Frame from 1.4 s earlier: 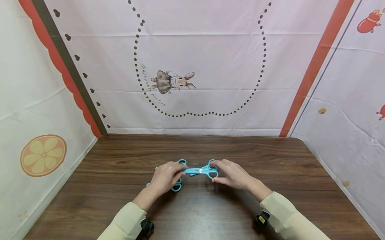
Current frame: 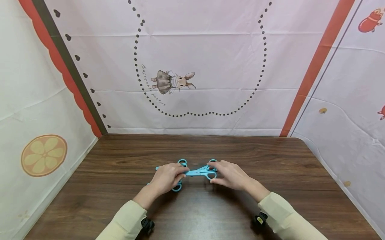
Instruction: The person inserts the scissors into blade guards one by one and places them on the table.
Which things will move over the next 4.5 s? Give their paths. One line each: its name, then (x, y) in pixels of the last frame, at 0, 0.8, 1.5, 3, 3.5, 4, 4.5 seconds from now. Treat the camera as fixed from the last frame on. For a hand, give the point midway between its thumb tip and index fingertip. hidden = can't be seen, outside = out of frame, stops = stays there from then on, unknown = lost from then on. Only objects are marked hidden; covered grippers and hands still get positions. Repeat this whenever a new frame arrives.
blue scissors: (205, 172) (208, 173) (211, 175) (224, 178) stops
blue blade guard: (192, 173) (195, 173) (199, 176) (210, 180) (212, 179) stops
left hand: (185, 174) (187, 175) (191, 178) (204, 181) (206, 181) stops
right hand: (206, 174) (209, 174) (213, 176) (226, 178) stops

